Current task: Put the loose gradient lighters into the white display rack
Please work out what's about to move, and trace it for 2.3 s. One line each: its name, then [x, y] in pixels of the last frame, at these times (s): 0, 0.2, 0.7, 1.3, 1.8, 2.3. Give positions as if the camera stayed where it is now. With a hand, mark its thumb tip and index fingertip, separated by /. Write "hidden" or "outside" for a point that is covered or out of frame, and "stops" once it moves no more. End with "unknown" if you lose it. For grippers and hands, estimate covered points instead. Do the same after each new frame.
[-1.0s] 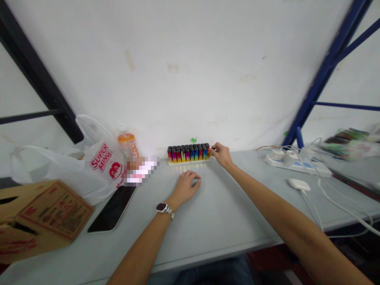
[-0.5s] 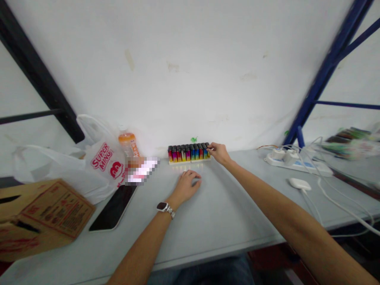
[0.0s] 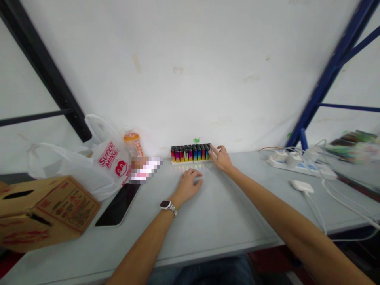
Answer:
left hand: [200, 179]/[201, 176] [181, 154]/[173, 152] [177, 147]/[176, 149] [184, 176]/[175, 166] [194, 191]/[191, 181] [194, 191]/[192, 181]
right hand: [210, 153]/[211, 146] [212, 148]/[215, 145] [204, 147]/[205, 145] [209, 164]/[220, 153] [208, 168]/[211, 160] [210, 169]/[212, 166]

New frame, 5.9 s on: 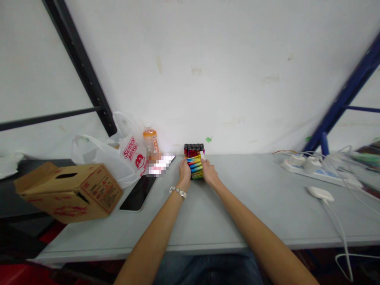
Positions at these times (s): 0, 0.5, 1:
small bunch of blue-yellow gradient lighters: [194, 165] [192, 167] [187, 187]

